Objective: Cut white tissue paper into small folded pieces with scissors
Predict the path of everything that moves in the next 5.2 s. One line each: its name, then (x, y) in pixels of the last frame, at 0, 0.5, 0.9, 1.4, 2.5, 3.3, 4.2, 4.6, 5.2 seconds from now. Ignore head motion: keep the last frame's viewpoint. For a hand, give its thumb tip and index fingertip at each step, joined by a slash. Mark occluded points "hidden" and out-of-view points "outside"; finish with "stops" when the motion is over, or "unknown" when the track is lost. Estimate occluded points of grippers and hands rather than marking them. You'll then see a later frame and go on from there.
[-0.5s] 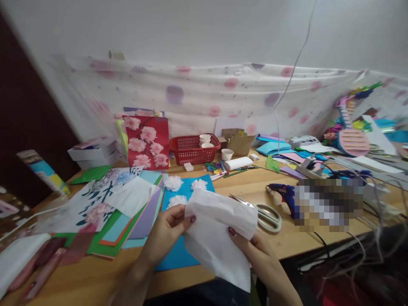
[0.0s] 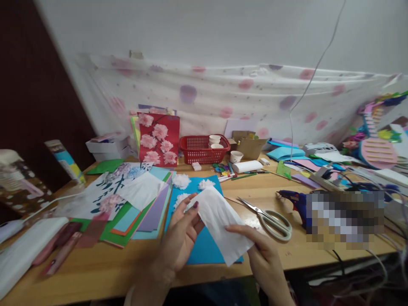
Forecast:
white tissue paper sheet: (221, 224) (220, 228) (211, 223) (211, 237) (218, 241) (218, 254) (224, 241) (221, 233) (222, 233)
left hand: (199, 202)/(195, 194) (197, 202)/(194, 204) (212, 222)/(211, 225) (212, 223)/(206, 215) (216, 226)/(218, 219) (214, 219)/(211, 216) (217, 234)/(208, 210) (212, 234)/(205, 206) (212, 241)/(219, 230)
right hand: (243, 240)/(226, 230) (236, 242)/(229, 228) (232, 239)/(231, 216) (231, 228)/(229, 232) (232, 231)/(233, 234) (235, 225)/(232, 233) (238, 218)/(233, 234) (228, 222)/(221, 226) (230, 222)/(221, 222)

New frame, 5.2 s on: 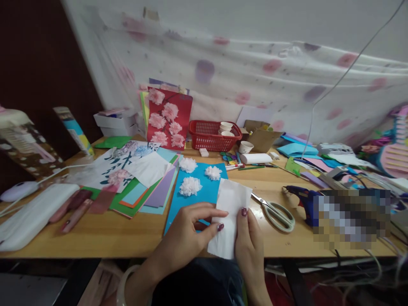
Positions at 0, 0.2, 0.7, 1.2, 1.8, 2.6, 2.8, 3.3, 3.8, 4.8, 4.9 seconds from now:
white tissue paper sheet: (230, 218) (225, 214) (224, 217) (226, 222) (229, 237) (222, 234) (220, 234) (221, 235) (225, 238) (223, 225) (223, 226)
left hand: (221, 224)/(229, 215) (218, 221)/(225, 209) (220, 225)/(228, 209) (222, 237)/(227, 203) (218, 252)/(228, 212) (218, 209)/(214, 213) (216, 209)/(212, 213) (216, 210)/(208, 211) (220, 215)/(214, 215) (212, 195)/(200, 194) (212, 194)/(200, 194)
right hand: (240, 209)/(228, 208) (232, 210)/(227, 212) (235, 210)/(229, 218) (239, 209)/(232, 220) (252, 208)/(241, 219) (251, 222)/(237, 224) (245, 222)/(234, 225) (242, 222)/(233, 227) (244, 220)/(238, 225) (215, 219)/(220, 211) (215, 219)/(220, 210)

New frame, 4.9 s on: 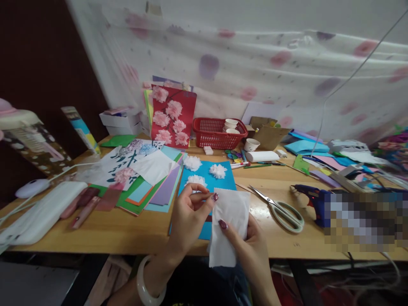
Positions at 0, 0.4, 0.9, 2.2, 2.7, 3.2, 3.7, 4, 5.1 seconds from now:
white tissue paper sheet: (229, 225) (242, 216) (242, 213) (230, 203) (240, 216) (244, 230) (240, 234) (237, 235) (211, 194)
left hand: (218, 193)/(205, 193) (232, 226)/(216, 200) (227, 226)/(216, 204) (219, 219)/(222, 200) (226, 230)/(233, 211) (225, 241)/(237, 220) (231, 230)/(239, 212) (230, 232)/(240, 217) (208, 199)/(205, 184)
right hand: (221, 218)/(226, 209) (233, 214)/(238, 208) (247, 212)/(244, 209) (239, 211)/(233, 212) (253, 208)/(241, 210) (272, 210)/(258, 218) (266, 212)/(256, 224) (264, 211)/(255, 223) (287, 211)/(281, 211)

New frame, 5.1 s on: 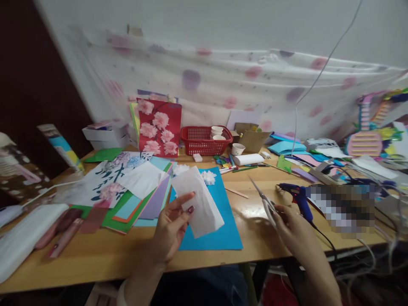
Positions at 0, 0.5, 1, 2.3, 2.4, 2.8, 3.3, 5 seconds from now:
white tissue paper sheet: (198, 202) (181, 192) (185, 194) (186, 197) (186, 197) (193, 205) (199, 210) (208, 222)
scissors with pale green handles: (268, 207) (237, 246) (231, 251) (233, 249) (232, 249) (238, 254) (238, 253) hidden
left hand: (195, 208)/(192, 193) (179, 201)/(173, 182) (186, 204)/(179, 183) (187, 214)/(175, 182) (187, 214)/(175, 181) (194, 224)/(187, 191) (197, 229)/(193, 195) (207, 241)/(202, 201)
right hand: (272, 210)/(267, 211) (271, 233)/(216, 254) (265, 233)/(213, 268) (234, 247)/(231, 280) (235, 245)/(229, 281) (248, 245)/(218, 263) (252, 245)/(223, 273) unknown

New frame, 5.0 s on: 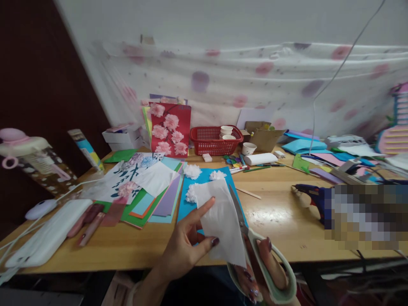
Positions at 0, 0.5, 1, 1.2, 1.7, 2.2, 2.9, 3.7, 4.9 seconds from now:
white tissue paper sheet: (220, 220) (226, 232) (224, 228) (218, 222) (217, 221) (222, 236) (219, 230) (223, 224) (221, 226)
scissors with pale green handles: hidden hidden (262, 231) (273, 212) (276, 216) (281, 222) stops
left hand: (219, 239)/(213, 199) (222, 249)/(221, 208) (220, 246)/(217, 206) (215, 241)/(212, 203) (214, 238)/(210, 201) (222, 241)/(225, 215) (197, 208)/(219, 207) (215, 222)/(216, 211) (213, 224)/(215, 219)

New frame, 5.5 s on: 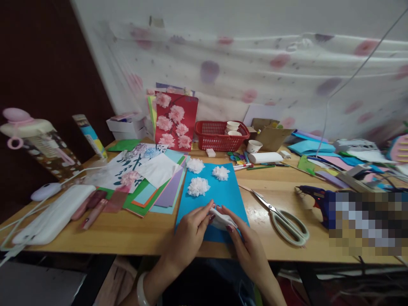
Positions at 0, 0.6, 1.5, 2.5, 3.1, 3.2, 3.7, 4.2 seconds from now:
white tissue paper sheet: (223, 220) (222, 223) (227, 231) (230, 228) (230, 229) (230, 228) (230, 221) (229, 228)
left hand: (212, 214)/(218, 200) (209, 213)/(219, 209) (211, 220)/(216, 223) (226, 234)/(222, 221) (230, 239)/(231, 237) (226, 234)/(229, 240) (221, 220)/(218, 217) (216, 226)/(218, 235)
right hand: (228, 225)/(219, 207) (229, 225)/(219, 208) (250, 220)/(242, 223) (245, 218)/(242, 232) (244, 219)/(241, 232) (244, 218)/(241, 233) (237, 220)/(235, 227) (242, 218)/(237, 229)

